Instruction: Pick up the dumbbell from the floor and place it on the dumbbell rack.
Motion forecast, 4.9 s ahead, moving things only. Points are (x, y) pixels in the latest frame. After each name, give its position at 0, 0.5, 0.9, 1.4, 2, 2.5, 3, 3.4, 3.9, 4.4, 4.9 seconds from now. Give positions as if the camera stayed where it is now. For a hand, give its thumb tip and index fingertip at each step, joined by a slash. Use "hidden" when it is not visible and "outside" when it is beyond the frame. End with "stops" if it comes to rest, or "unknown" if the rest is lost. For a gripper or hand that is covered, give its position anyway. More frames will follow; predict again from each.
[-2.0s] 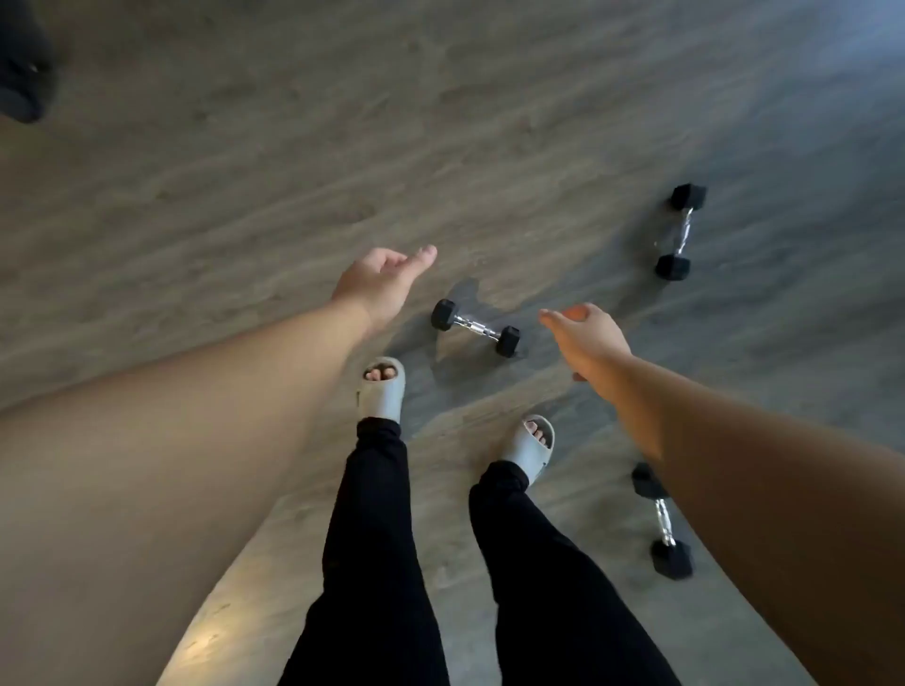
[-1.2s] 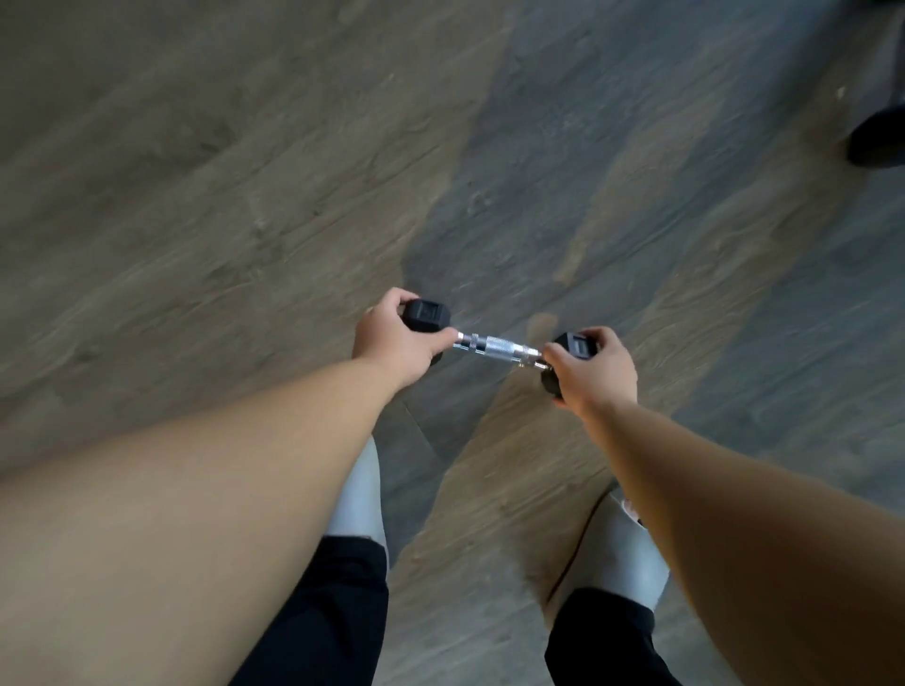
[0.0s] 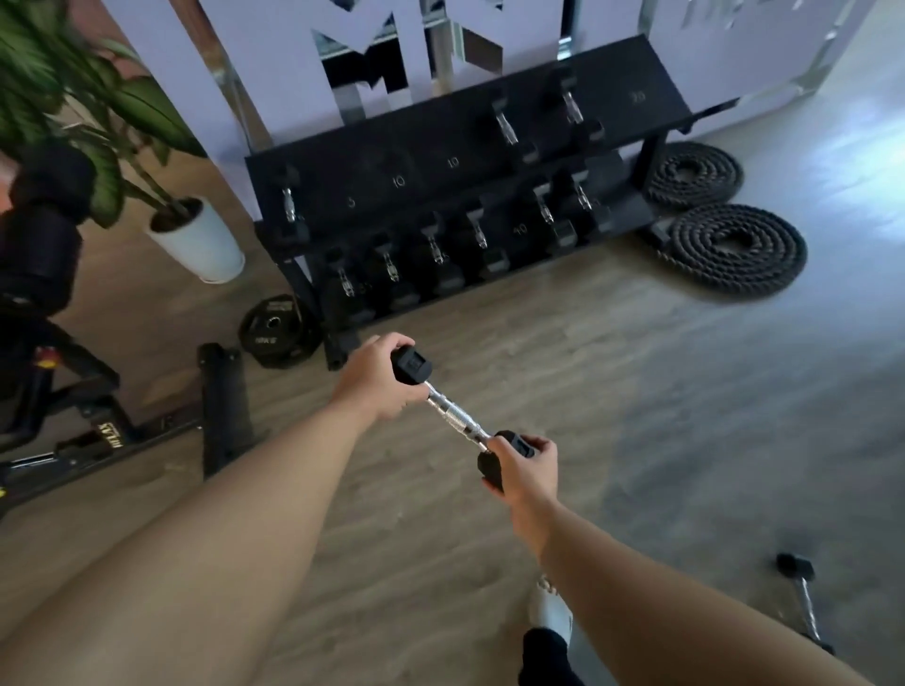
small black hex dumbbell: (457, 417) (377, 272) (327, 204) (332, 169) (336, 169) (348, 194) stops
medium black hex dumbbell: (288, 205) (288, 205) (288, 205) (288, 205) (288, 205) (288, 205) (288, 205) (288, 205) (288, 200) (301, 154) (381, 123)
left hand: (427, 393)/(411, 352) (348, 236)/(335, 201) (307, 173)/(303, 142) (317, 139)/(314, 118) (327, 146)/(332, 128) (338, 169)/(344, 156) (314, 164)/(315, 159) (298, 176)/(298, 171) (289, 191)/(300, 175) (301, 149)/(308, 137) (384, 125)/(386, 106)
right hand: (486, 439)/(517, 439) (400, 288)/(432, 289) (346, 225)/(379, 234) (348, 188)/(370, 203) (342, 180)/(365, 200) (353, 212)/(372, 222) (338, 212)/(347, 220) (301, 214)/(320, 235) (292, 230)/(316, 242) (312, 186)/(340, 198) (393, 157)/(419, 175)

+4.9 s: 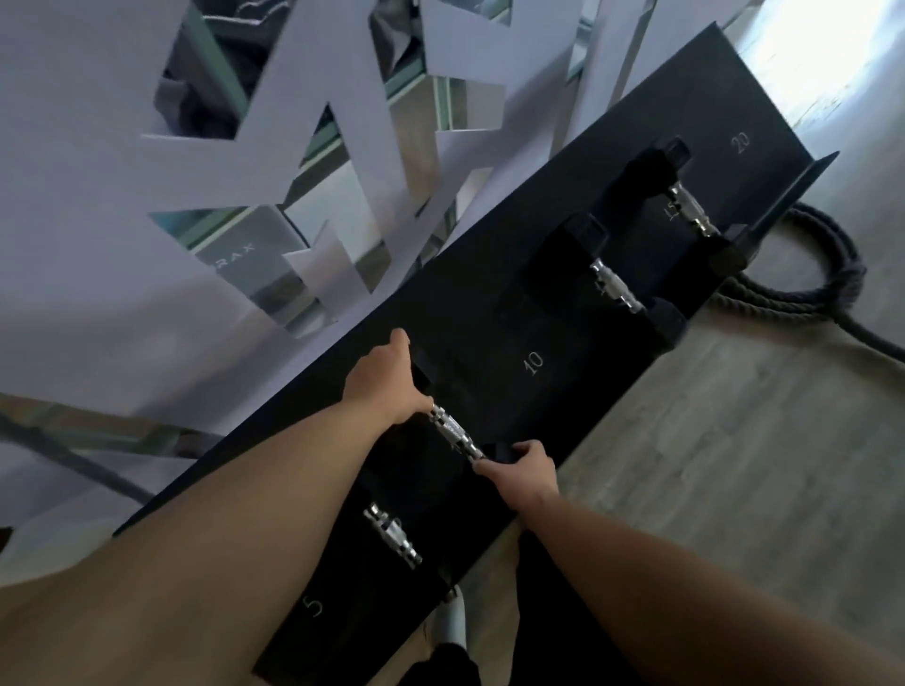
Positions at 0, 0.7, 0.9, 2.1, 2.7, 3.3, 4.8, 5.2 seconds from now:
medium black hex dumbbell: (454, 431) (554, 356) (555, 358) (548, 360) stops
left hand: (436, 399)/(412, 344) (528, 326)/(519, 286) (522, 330)/(522, 286) outside outside outside outside outside
right hand: (476, 456)/(517, 443) (578, 388)/(603, 384) (581, 393)/(604, 386) outside outside outside outside outside

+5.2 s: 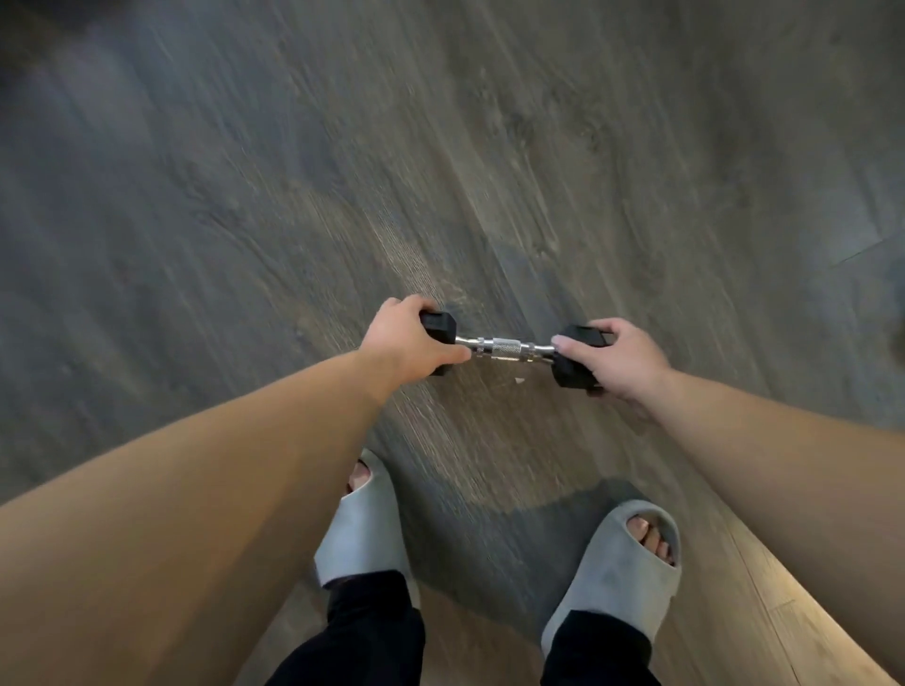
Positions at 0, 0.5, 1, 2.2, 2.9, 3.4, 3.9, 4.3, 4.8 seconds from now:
small black hex dumbbell: (505, 349) (419, 445) hidden hidden hidden hidden hidden hidden hidden
left hand: (469, 353)/(436, 313) (307, 474)/(273, 398) unknown
right hand: (548, 346)/(579, 332) (524, 432)/(582, 401) unknown

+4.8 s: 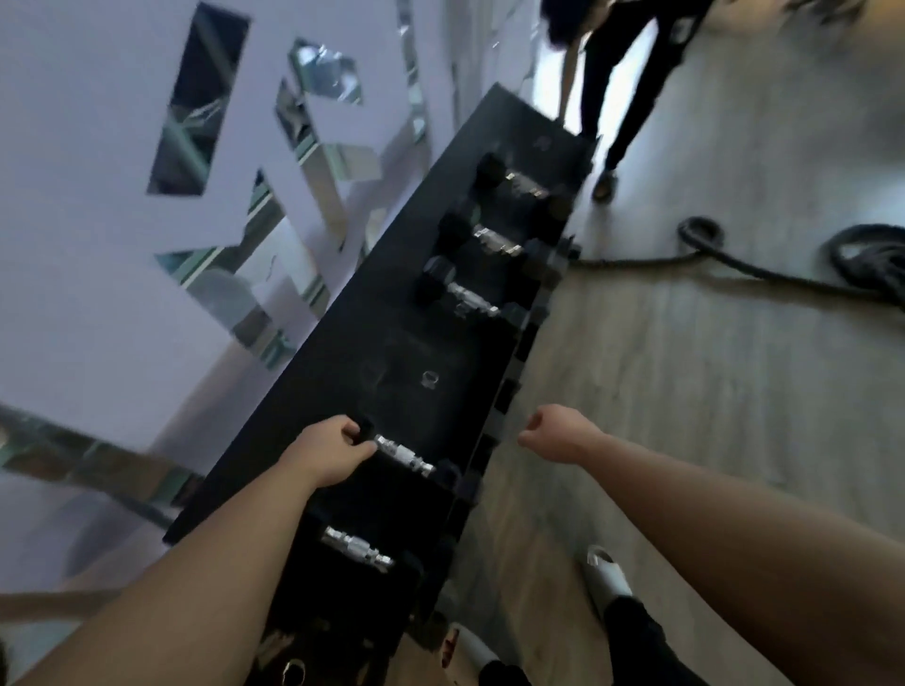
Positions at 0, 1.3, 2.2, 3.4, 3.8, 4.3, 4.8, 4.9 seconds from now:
left hand: (383, 438)/(364, 429) outside outside outside outside outside outside outside
right hand: (526, 433)/(538, 436) outside outside outside outside outside outside outside

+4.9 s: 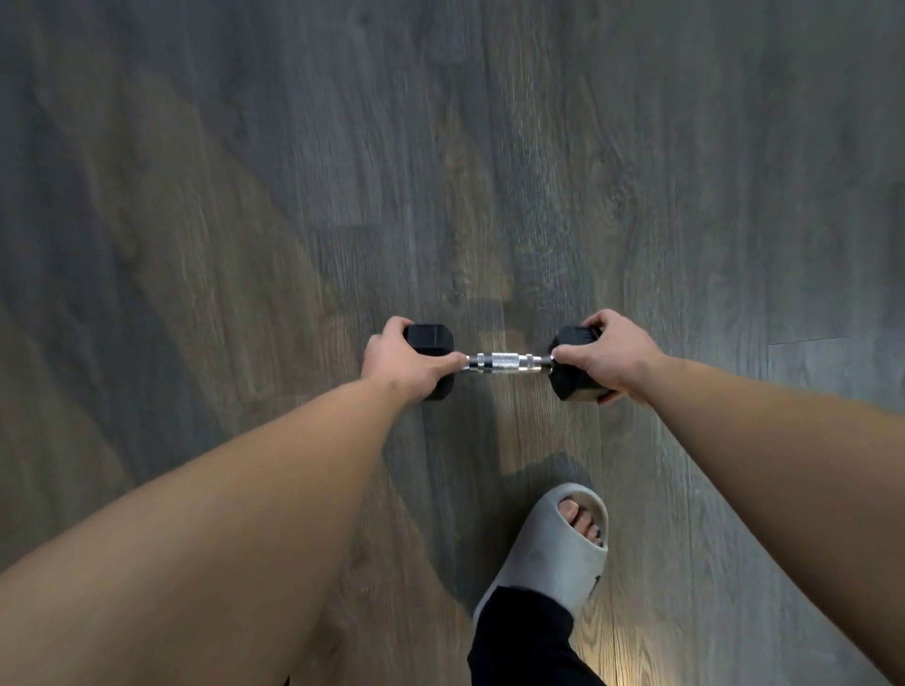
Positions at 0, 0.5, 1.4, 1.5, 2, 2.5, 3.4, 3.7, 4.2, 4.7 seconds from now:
medium black hex dumbbell: (505, 362) (311, 494) hidden hidden hidden hidden hidden hidden hidden hidden
left hand: (468, 356)/(419, 331) (134, 519)/(50, 432) unknown
right hand: (553, 354)/(579, 334) (391, 485)/(491, 398) unknown

